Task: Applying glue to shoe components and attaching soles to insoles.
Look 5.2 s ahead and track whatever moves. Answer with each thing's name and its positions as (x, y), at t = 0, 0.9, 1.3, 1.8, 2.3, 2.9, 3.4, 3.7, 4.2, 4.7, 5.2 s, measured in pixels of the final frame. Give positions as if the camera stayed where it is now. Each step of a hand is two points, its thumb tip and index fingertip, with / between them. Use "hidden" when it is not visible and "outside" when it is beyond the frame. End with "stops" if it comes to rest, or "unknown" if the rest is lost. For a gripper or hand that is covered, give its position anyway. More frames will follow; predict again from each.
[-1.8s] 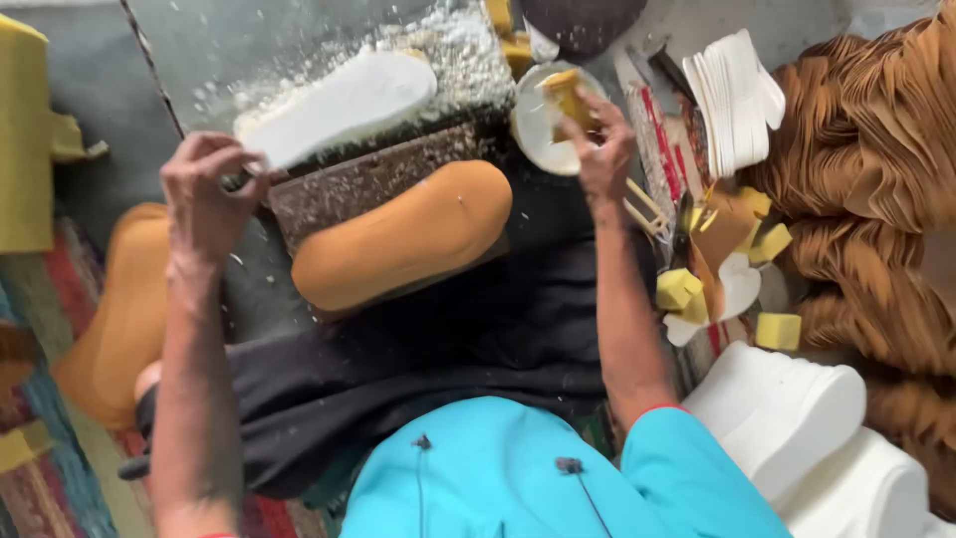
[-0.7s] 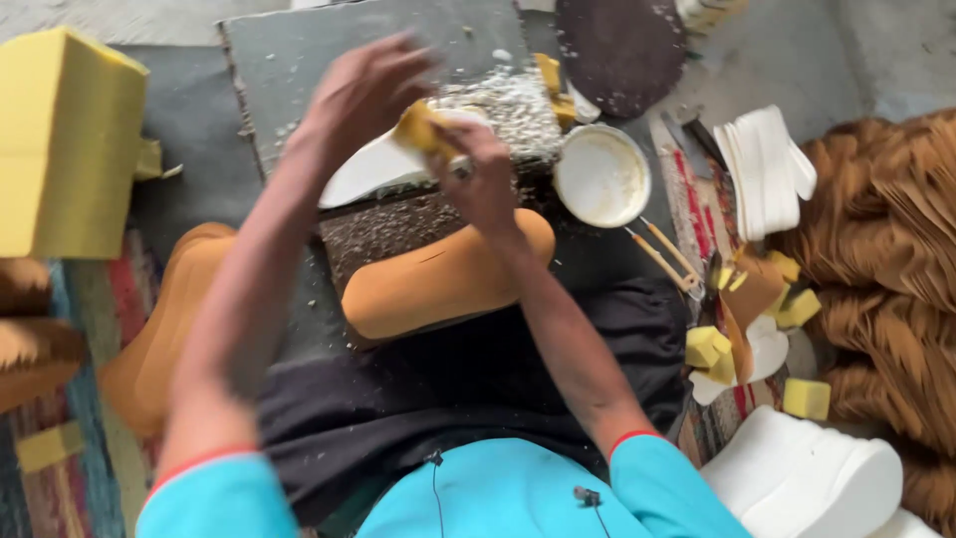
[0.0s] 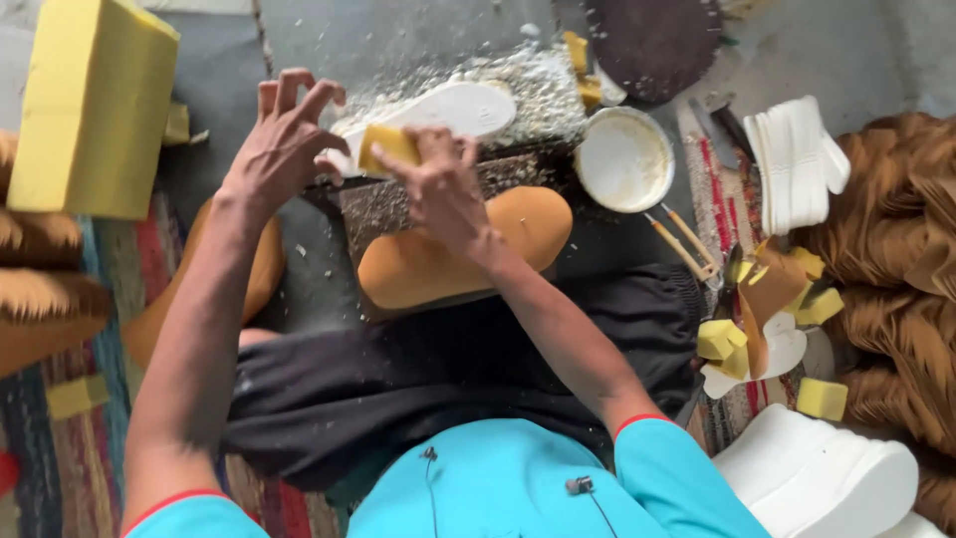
yellow glue sponge: (388, 149) (558, 113) stops
white foam insole: (426, 123) (394, 96) (412, 221) (453, 245) (453, 246) (461, 250) (469, 243) (469, 243) (469, 243) (469, 243) hidden
tan sole sheet: (176, 306) (176, 306) (176, 306) (176, 306) (176, 306) (176, 306) (176, 306) (176, 306) (266, 265) (479, 306) (484, 237)
left hand: (333, 179)/(344, 158) (314, 117)/(313, 114) (285, 264)/(282, 254) (372, 266)/(342, 237) (372, 267)/(343, 249) (386, 271)/(357, 252) (183, 298)/(183, 313) (205, 244)/(195, 235) (235, 260)/(229, 257) (391, 346)/(388, 324) (368, 267)/(356, 252)
right hand: (419, 172)/(378, 147) (532, 180)/(560, 143) (529, 188)/(535, 158) (538, 216)/(562, 190) (528, 220)/(545, 207) (509, 284)/(474, 241) (657, 260)/(635, 254) (645, 283)/(624, 287) (481, 331)/(492, 315) (546, 270)/(537, 257) (531, 205)/(544, 199)

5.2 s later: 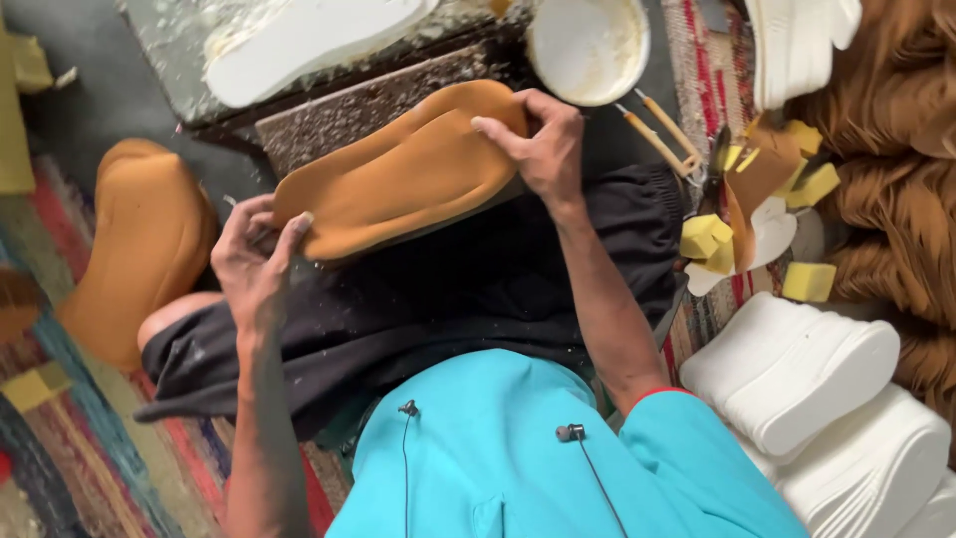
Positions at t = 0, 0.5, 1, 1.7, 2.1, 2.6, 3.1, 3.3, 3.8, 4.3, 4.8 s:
yellow glue sponge: outside outside outside (579, 47) outside (300, 10) outside (175, 106) (292, 50) outside outside
white foam insole: (317, 40) (317, 40) (317, 40) (317, 40) (317, 40) (317, 40) (317, 40) (317, 40) (317, 40) (307, 26) (337, 72)
tan sole sheet: (400, 173) (402, 176) (363, 176) stops
left hand: (303, 216)/(286, 200) (303, 220)/(288, 204) (222, 173)/(203, 159) (245, 118)/(249, 93) (238, 113)/(246, 91) (246, 121)/(254, 99) outside outside (208, 118)/(155, 52) (210, 51)/(207, 55) (86, 98)/(66, 70)
right hand: (481, 116)/(497, 106) (481, 113)/(497, 103) (535, 64)/(553, 60) (593, 79)/(592, 49) (449, 46)/(446, 5) (339, 60)/(326, 35) (341, 41)/outside (251, 164)/(237, 133) (346, 49)/(286, 39) (501, 44)/outside (529, 26)/outside

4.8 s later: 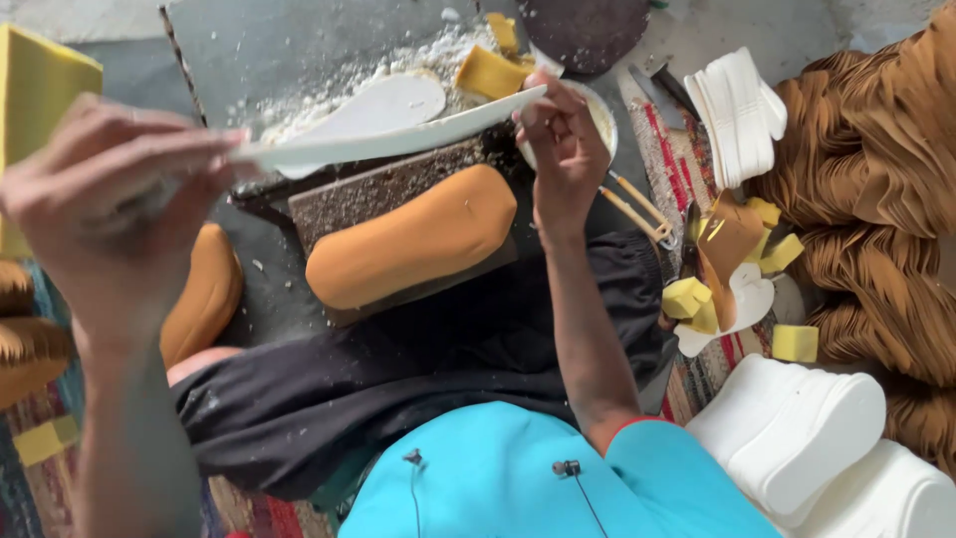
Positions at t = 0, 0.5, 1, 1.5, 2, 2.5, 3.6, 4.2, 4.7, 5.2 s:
white foam insole: (391, 140) (433, 226) (419, 230) (420, 228) (416, 222) (416, 222) (444, 203) (446, 228) (442, 230) (447, 223)
tan sole sheet: (412, 238) (412, 238) (412, 238) (412, 238) (412, 238) (412, 238) (392, 160) (430, 206) (426, 210) (429, 202)
stack of tan soles with white insoles: (414, 242) (414, 242) (414, 242) (414, 242) (414, 242) (414, 242) (417, 209) (443, 231) stops
left hand: (232, 149)/(229, 130) (348, 251)/(309, 224) (339, 257)/(307, 240) (350, 258)/(316, 241) (242, 250)/(245, 248) (359, 268)/(360, 219) (411, 302)/(450, 241) (353, 261)/(345, 249) (345, 245)/(355, 240) (347, 253)/(354, 254)
right hand: (530, 114)/(546, 78) (516, 186)/(535, 166) (486, 195)/(509, 178) (491, 248)/(432, 220) (519, 218)/(510, 194) (515, 238)/(533, 218) (458, 221)/(468, 169) (556, 213)/(544, 188) (521, 218)/(509, 231) (514, 206)/(502, 206)

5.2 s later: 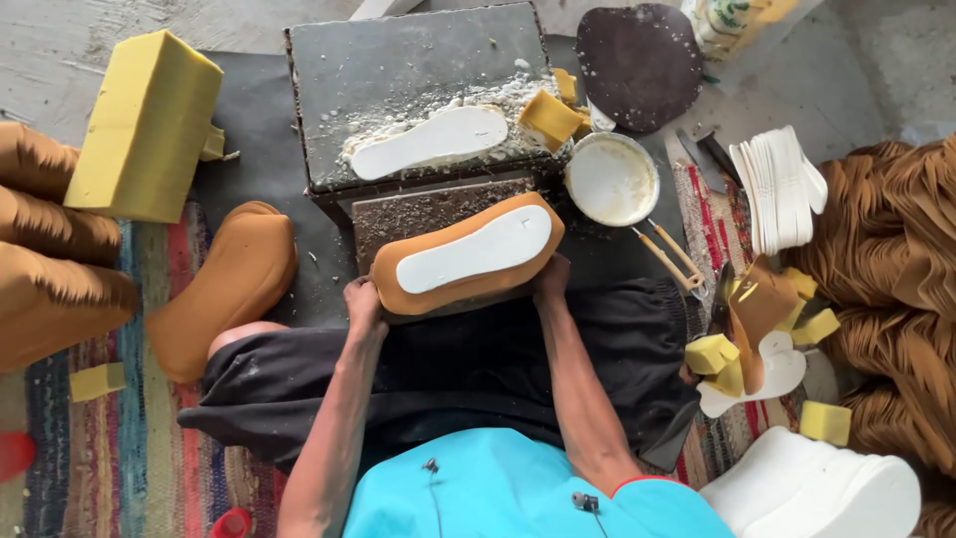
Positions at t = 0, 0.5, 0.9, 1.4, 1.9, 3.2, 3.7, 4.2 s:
white foam insole: (475, 253) (454, 253) (446, 232) (441, 208) (376, 332) outside outside hidden
tan sole sheet: (462, 230) (440, 231) (432, 209) (422, 173) (352, 305) outside outside hidden
stack of tan soles with white insoles: (468, 257) (451, 257) (444, 239) (438, 211) (377, 331) outside outside hidden
left hand: (379, 268)/(385, 271) (361, 282)/(382, 262) (364, 266)/(373, 255) (299, 251)/(338, 247) (279, 401)/(279, 348) outside outside (121, 463)/(105, 493)
right hand: (540, 249)/(529, 248) (533, 247)/(521, 239) (546, 221)/(528, 223) (594, 184)/(585, 207) (494, 247)/(474, 247) outside (365, 313)/(371, 319) (523, 274)/(520, 294)

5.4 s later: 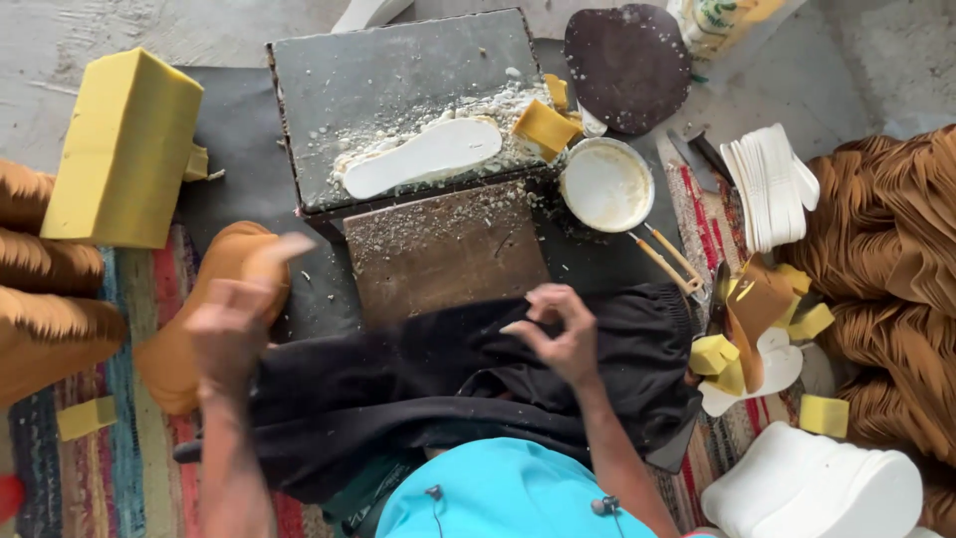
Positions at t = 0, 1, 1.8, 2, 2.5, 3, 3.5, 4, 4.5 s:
yellow glue sponge: (545, 129) (545, 129) (545, 129) (545, 129) (555, 112) (578, 128) (564, 108) stops
tan sole sheet: (202, 306) (449, 263) (479, 258) stops
bunch of white foam insoles: (768, 187) (768, 187) (768, 187) (768, 187) (768, 187) (768, 187) (768, 187) (786, 180) (770, 154)
left hand: (255, 291)/(256, 280) (371, 285)/(367, 269) (366, 369)/(358, 329) (366, 369)/(349, 329) (365, 198)/(373, 184) (301, 280)/(293, 270) (236, 304)/(234, 306) (453, 373)/(437, 345) (448, 408)/(444, 366)
right hand: (515, 321)/(536, 300) (513, 245)/(517, 239) (511, 327)/(524, 305) (517, 324)/(530, 301) (562, 139)/(572, 111) (564, 165)/(586, 144) (664, 307)/(671, 310) (758, 216)/(794, 196) (738, 209)/(801, 187)

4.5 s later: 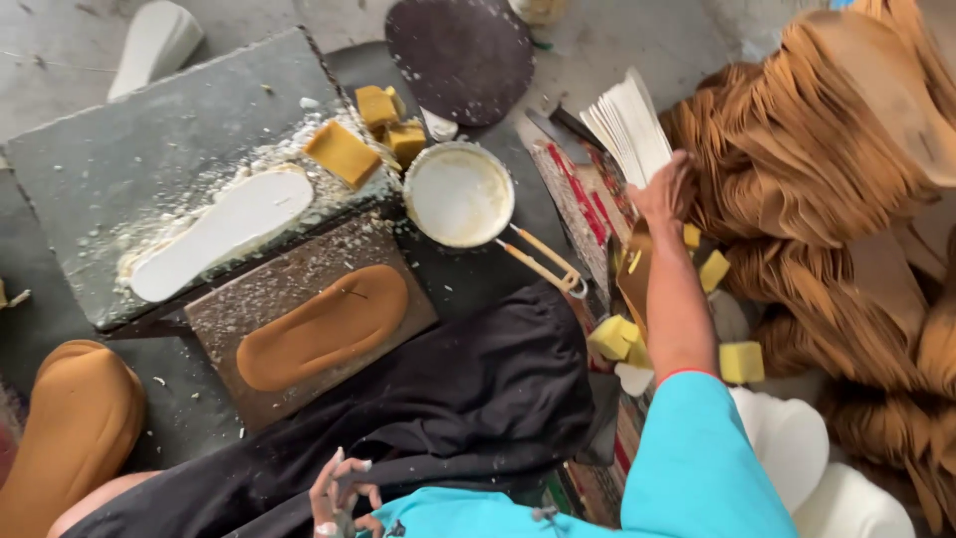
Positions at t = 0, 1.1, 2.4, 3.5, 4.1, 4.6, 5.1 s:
bunch of white foam insoles: (630, 130) (443, 330) (280, 354) (263, 374) (280, 356) (283, 360) (292, 337)
left hand: (331, 513)/(334, 453) (422, 415)/(359, 335) (294, 386)/(251, 307) (319, 378)/(273, 316) (280, 395)/(224, 335) (296, 404)/(205, 339) (299, 381)/(229, 323)
right hand: (622, 187)/(675, 152) (454, 384)/(471, 339) (332, 379)/(336, 280) (318, 368)/(319, 287) (323, 365)/(313, 296) (333, 376)/(320, 278) (330, 360)/(323, 276)

